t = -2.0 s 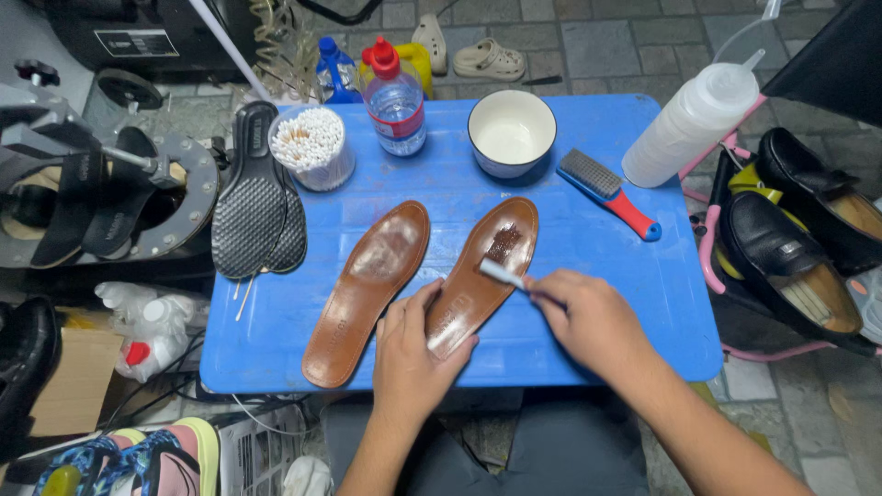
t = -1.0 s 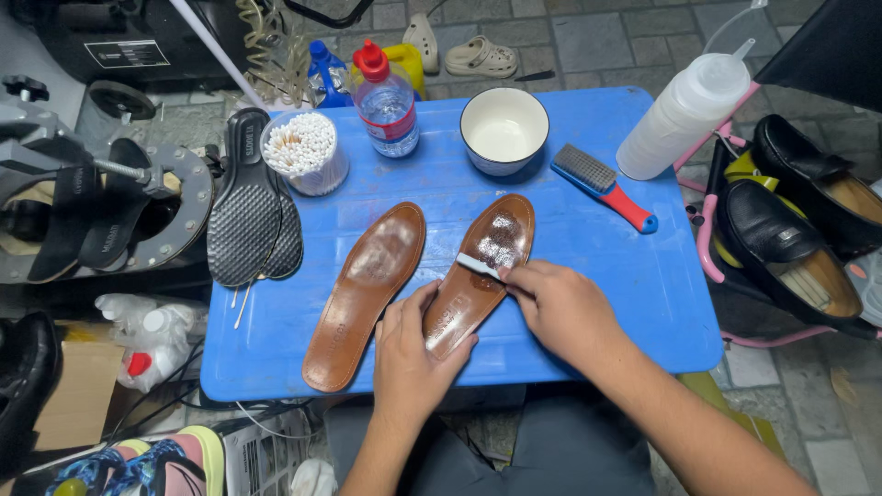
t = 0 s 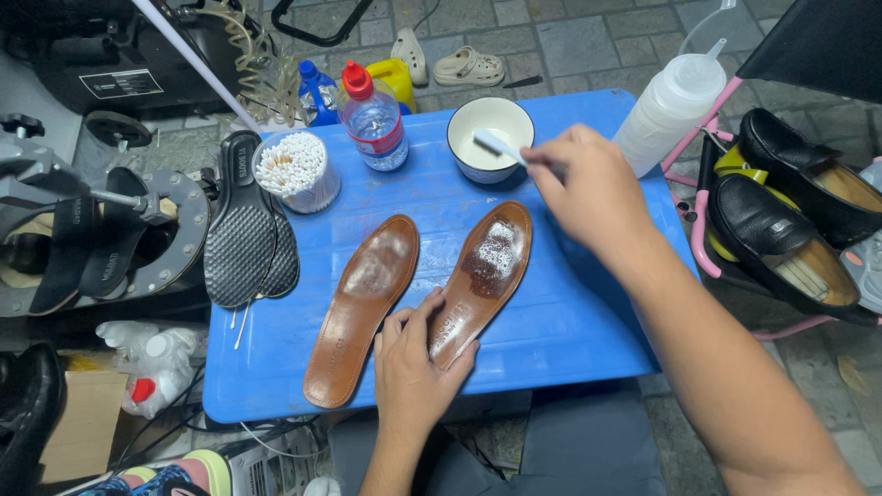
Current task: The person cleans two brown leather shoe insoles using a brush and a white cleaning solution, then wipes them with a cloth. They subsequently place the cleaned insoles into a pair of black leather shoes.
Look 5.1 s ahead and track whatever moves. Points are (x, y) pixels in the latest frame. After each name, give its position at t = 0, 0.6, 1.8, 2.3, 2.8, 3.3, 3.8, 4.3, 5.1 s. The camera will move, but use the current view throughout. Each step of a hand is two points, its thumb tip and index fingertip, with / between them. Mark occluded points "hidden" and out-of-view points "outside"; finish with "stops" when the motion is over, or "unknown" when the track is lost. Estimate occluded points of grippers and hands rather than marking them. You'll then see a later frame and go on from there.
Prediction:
white toothbrush: (522, 158) (537, 229) (533, 218) (532, 217) (535, 263) (496, 285) (497, 273) (529, 272) (541, 283)
left hand: (474, 348)/(438, 295) (475, 350)/(430, 294) (473, 346)/(430, 290) (474, 345)/(431, 291) (474, 347)/(447, 317) (473, 346)/(444, 326) (474, 346)/(441, 328) (473, 352)/(443, 335) (475, 348)/(437, 315)
right hand: (534, 169)/(527, 154) (544, 247)/(537, 237) (543, 226)/(539, 222) (543, 226)/(540, 221) (545, 270)/(540, 262) (508, 296)/(502, 284) (500, 286)/(496, 276) (531, 296)/(526, 285) (547, 294)/(542, 282)

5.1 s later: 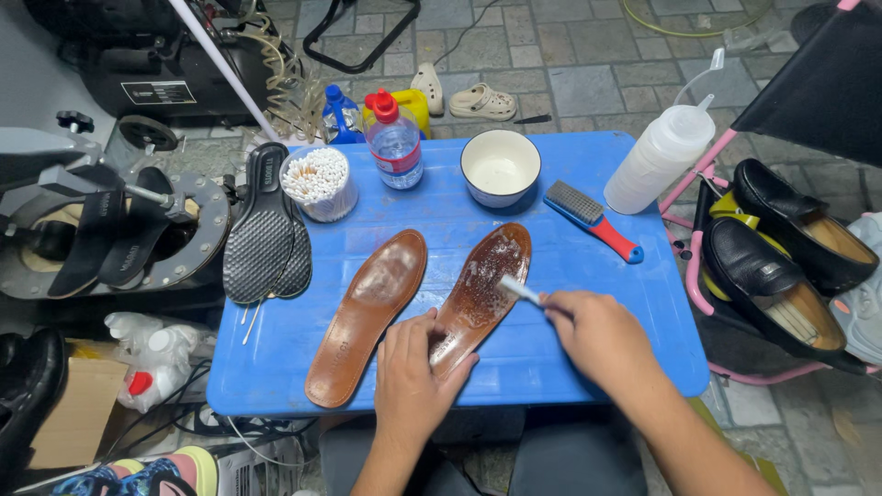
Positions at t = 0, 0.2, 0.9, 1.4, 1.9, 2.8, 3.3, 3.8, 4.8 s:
brown leather insole: (480, 298) (479, 296) (471, 295) (464, 289) stops
white toothbrush: (540, 300) (521, 316) (505, 175) (500, 295) (467, 342) (467, 344) (466, 360) (506, 316) (481, 329)
left hand: (473, 359)/(438, 324) (473, 358)/(435, 319) (460, 358)/(424, 307) (464, 354)/(413, 300) (451, 379)/(394, 317) (452, 381)/(392, 308) (449, 378)/(392, 309) stops
right hand: (546, 311)/(542, 299) (533, 319)/(528, 304) (522, 174)/(517, 169) (502, 315)/(496, 302) (480, 350)/(475, 336) (475, 367)/(471, 355) (478, 373)/(472, 362) (508, 337)/(503, 327) (491, 345)/(488, 333)

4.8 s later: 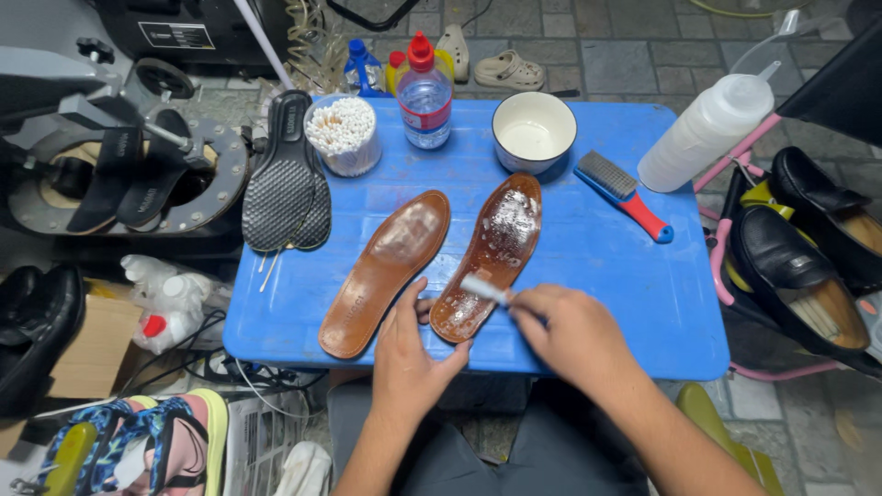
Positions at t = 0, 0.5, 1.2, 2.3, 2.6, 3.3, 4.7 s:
brown leather insole: (491, 258) (498, 256) (490, 257) (490, 257) (494, 255) (477, 280) (489, 263)
white toothbrush: (507, 299) (546, 229) (602, 220) (561, 413) (755, 340) (516, 233) (488, 286)
white towel: (303, 471) (303, 471) (303, 471) (430, 414) (587, 406) (515, 369) (493, 393)
left hand: (467, 343)/(420, 279) (470, 340)/(427, 279) (331, 429)/(340, 430) (516, 470)/(538, 442) (491, 329)/(457, 258) (456, 345)/(432, 272) (465, 343)/(406, 268)
right hand: (517, 316)/(513, 304) (555, 245)/(550, 234) (601, 243)/(601, 241) (518, 458)/(547, 432) (668, 346)/(706, 360) (524, 255)/(524, 212) (493, 305)/(472, 278)

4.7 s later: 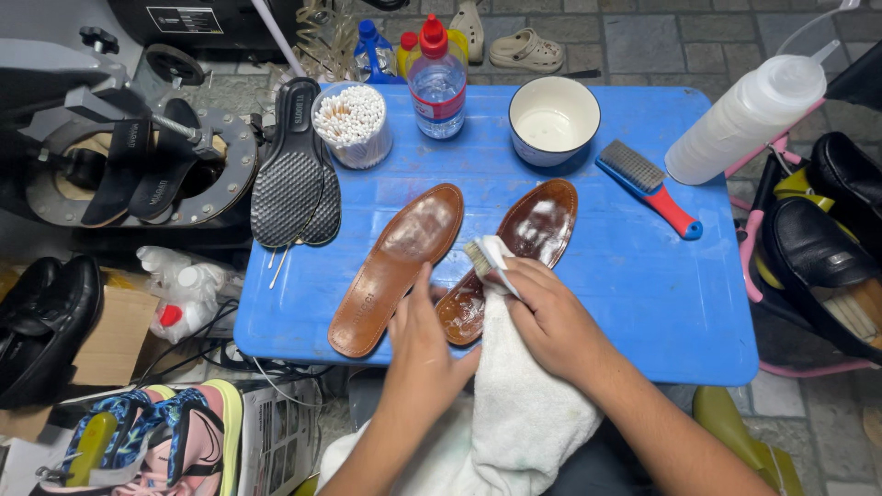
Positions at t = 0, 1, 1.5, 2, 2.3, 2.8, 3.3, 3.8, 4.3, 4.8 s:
brown leather insole: (507, 256) (504, 260) (512, 259) (512, 259) (522, 260) (511, 253) (403, 224) stops
brown leather insole: (395, 267) (395, 267) (395, 267) (395, 267) (395, 267) (398, 261) (434, 290) (503, 275) stops
white toothbrush: (507, 281) (523, 324) (701, 294) (619, 225) (617, 226) (592, 212) (533, 191) (575, 119) (579, 214) (588, 247)
white towel: (517, 400) (513, 433) (546, 443) stops
left hand: (482, 339)/(421, 262) (461, 343)/(412, 279) (439, 346)/(434, 322) outside outside (391, 317)/(334, 268) (409, 356)/(343, 298) (479, 335)/(443, 272) (483, 350)/(445, 279) (483, 341)/(442, 279)
right hand: (512, 301)/(490, 272) (537, 349)/(521, 352) (688, 322)/(667, 317) (580, 243)/(591, 216) (579, 240)/(583, 220) (572, 228)/(565, 233) (534, 202)/(536, 199) (597, 125)/(598, 119) (590, 230)/(584, 212) (588, 284)/(578, 267)

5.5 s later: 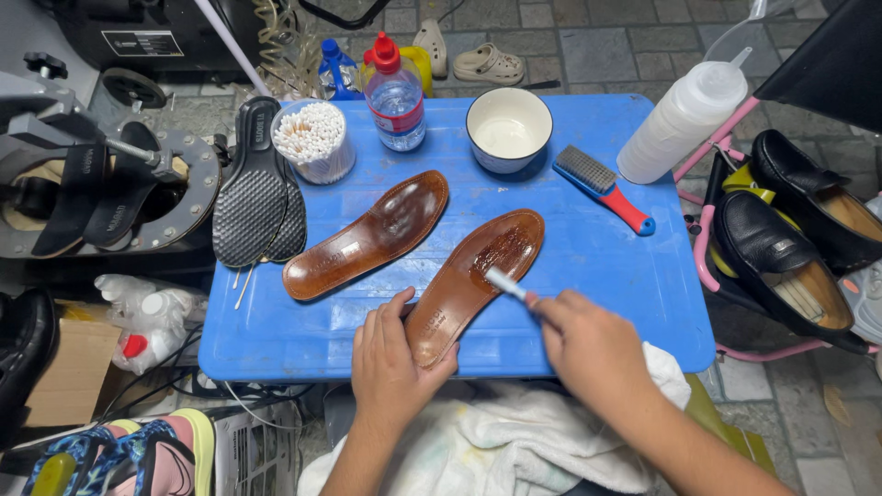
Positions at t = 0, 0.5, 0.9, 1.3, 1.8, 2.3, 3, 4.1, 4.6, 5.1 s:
brown leather insole: (470, 285) (469, 285) (465, 283) (469, 285) (468, 283) (469, 281) (467, 283) (466, 281) (471, 283) (478, 265)
white toothbrush: (525, 295) (524, 250) (558, 239) (538, 250) (519, 246) (494, 270) (481, 325) (470, 297) (532, 137) (526, 163)
left hand: (455, 348)/(407, 288) (455, 348)/(408, 288) (454, 347)/(406, 289) (454, 346)/(406, 288) (454, 347)/(405, 288) (455, 347)/(406, 288) (453, 346)/(400, 288) (454, 344)/(399, 288) (442, 364)/(408, 292) (460, 351)/(407, 297)
right hand: (550, 309)/(538, 296) (544, 273)/(533, 251) (565, 264)/(556, 247) (551, 277)/(545, 259) (526, 271)/(516, 254) (513, 294)/(496, 271) (508, 334)/(498, 324) (494, 327)/(472, 300) (549, 146)/(540, 139) (547, 182)/(539, 161)

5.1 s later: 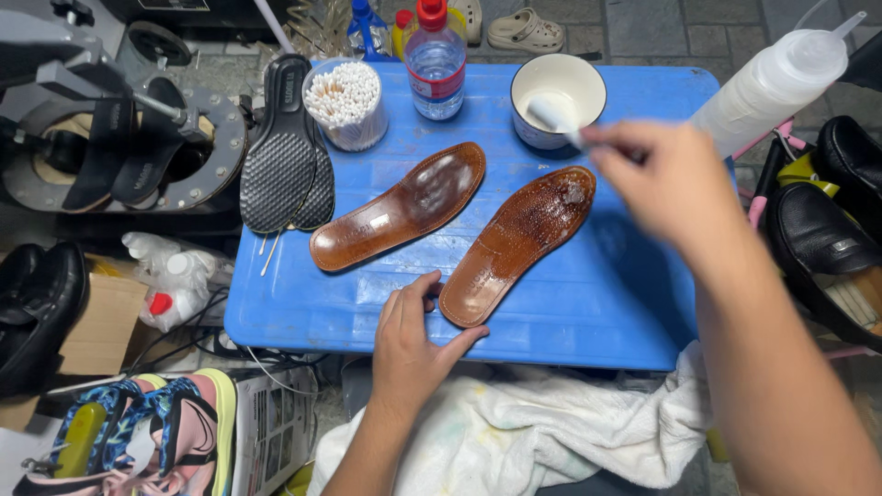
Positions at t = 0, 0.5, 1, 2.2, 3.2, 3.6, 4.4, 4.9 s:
white toothbrush: (575, 136) (524, 258) (515, 276) (497, 317) (510, 320) (522, 306) (531, 273) (529, 281)
right hand: (597, 158)/(590, 135) (532, 291)/(521, 275) (529, 307)/(516, 292) (517, 329)/(510, 318) (533, 338)/(518, 323) (542, 329)/(531, 315) (535, 295)/(530, 286) (550, 290)/(545, 275)

